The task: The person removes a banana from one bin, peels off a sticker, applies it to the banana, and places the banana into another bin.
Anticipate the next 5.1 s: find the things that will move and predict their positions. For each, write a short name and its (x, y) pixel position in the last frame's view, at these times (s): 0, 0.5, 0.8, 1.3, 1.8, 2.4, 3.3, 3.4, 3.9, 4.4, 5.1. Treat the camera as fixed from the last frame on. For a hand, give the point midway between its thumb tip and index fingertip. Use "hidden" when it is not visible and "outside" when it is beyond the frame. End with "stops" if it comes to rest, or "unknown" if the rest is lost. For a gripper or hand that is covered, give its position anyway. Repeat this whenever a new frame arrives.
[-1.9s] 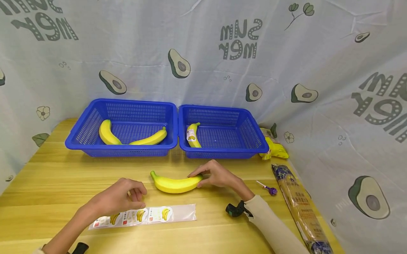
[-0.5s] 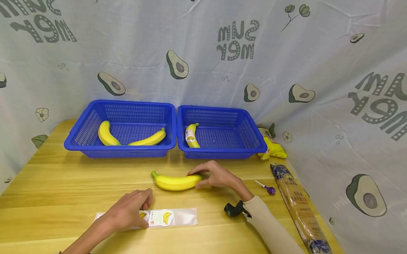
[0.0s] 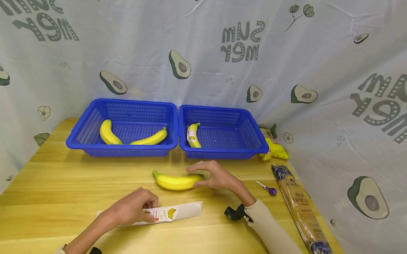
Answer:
white sticker backing strip: (151, 215) (157, 211) (161, 205) (166, 204) (166, 203) (164, 203) (167, 213) stops
white banana label sticker: (166, 214) (174, 208) (178, 200) (181, 198) (180, 198) (178, 199) (184, 194) (183, 194) (182, 191) (180, 185) (179, 181)
left hand: (160, 222) (170, 215) (174, 208) (176, 203) (177, 204) (175, 202) (174, 215) (174, 215) (178, 199) (178, 184) (178, 181)
right hand: (197, 181) (184, 195) (181, 200) (179, 200) (183, 200) (192, 195) (197, 192) (197, 191) (194, 187) (193, 181) (191, 178)

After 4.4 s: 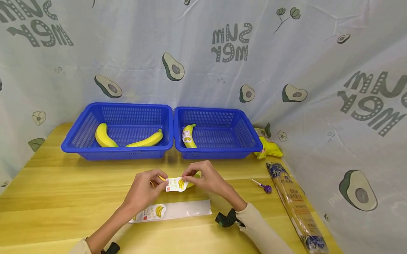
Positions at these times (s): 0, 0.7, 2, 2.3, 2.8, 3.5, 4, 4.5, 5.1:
yellow banana with green stem: (174, 183) (174, 183) (174, 183) (174, 183) (174, 183) (173, 185) (174, 187) (180, 188) (194, 164)
white banana label sticker: (176, 184) (175, 181) (175, 183) (176, 184) (175, 186) (174, 185) (175, 188) (181, 190) (194, 167)
left hand: (174, 184) (174, 181) (175, 184) (175, 184) (176, 187) (176, 186) (177, 187) (183, 187) (181, 166)
right hand: (189, 180) (187, 178) (186, 179) (186, 181) (186, 183) (187, 186) (185, 186) (184, 186) (201, 161)

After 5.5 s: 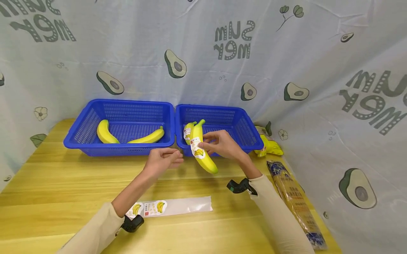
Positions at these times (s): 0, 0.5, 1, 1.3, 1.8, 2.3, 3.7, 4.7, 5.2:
yellow banana with green stem: (200, 150) (201, 135) (201, 127) (201, 126) (201, 127) (202, 132) (196, 135) stops
white banana label sticker: (198, 149) (199, 133) (199, 124) (199, 122) (199, 124) (200, 130) (197, 134) stops
left hand: (186, 154) (188, 149) (186, 146) (187, 146) (188, 145) (187, 146) (188, 152) (185, 162) (152, 150)
right hand: (206, 142) (209, 128) (208, 120) (208, 120) (207, 123) (208, 129) (210, 123) (192, 117) (164, 118)

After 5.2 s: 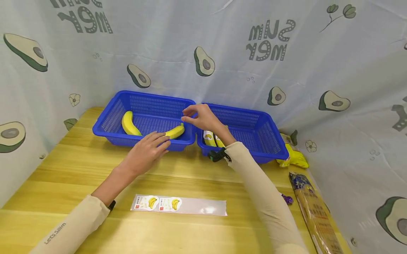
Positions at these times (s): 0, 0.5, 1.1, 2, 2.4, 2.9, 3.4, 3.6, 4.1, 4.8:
long yellow banana: (128, 125) (128, 125) (128, 125) (128, 125) (128, 125) (128, 125) (128, 125) (128, 125) (128, 126) (141, 114)
left hand: (175, 147) (146, 137) (117, 128) (102, 125) stops
right hand: (189, 116) (174, 122) (165, 118) (149, 117) (147, 118) (142, 124) (141, 132) (142, 132) (142, 131) (152, 114)

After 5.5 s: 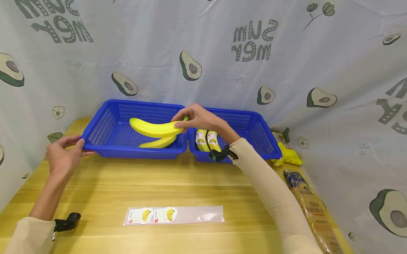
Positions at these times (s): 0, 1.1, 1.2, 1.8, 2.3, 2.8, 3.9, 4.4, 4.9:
long yellow banana: (158, 130) (182, 167) (182, 169) (186, 183) (187, 189) (186, 193) stops
left hand: (86, 139) (152, 156) (157, 160) (167, 175) (171, 182) (171, 185) (171, 186) (167, 184) (166, 182)
right hand: (180, 124) (210, 155) (210, 158) (215, 170) (215, 177) (213, 182) (213, 181) (215, 178) (199, 206)

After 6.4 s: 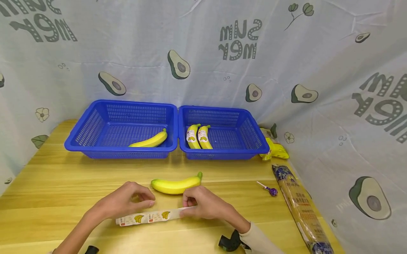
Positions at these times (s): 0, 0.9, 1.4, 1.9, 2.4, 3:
white sticker backing strip: (167, 215) (175, 204) stops
left hand: (161, 204) (167, 204) (172, 203) stops
right hand: (190, 215) (190, 198) (182, 200) (179, 199) (184, 201) (191, 201)

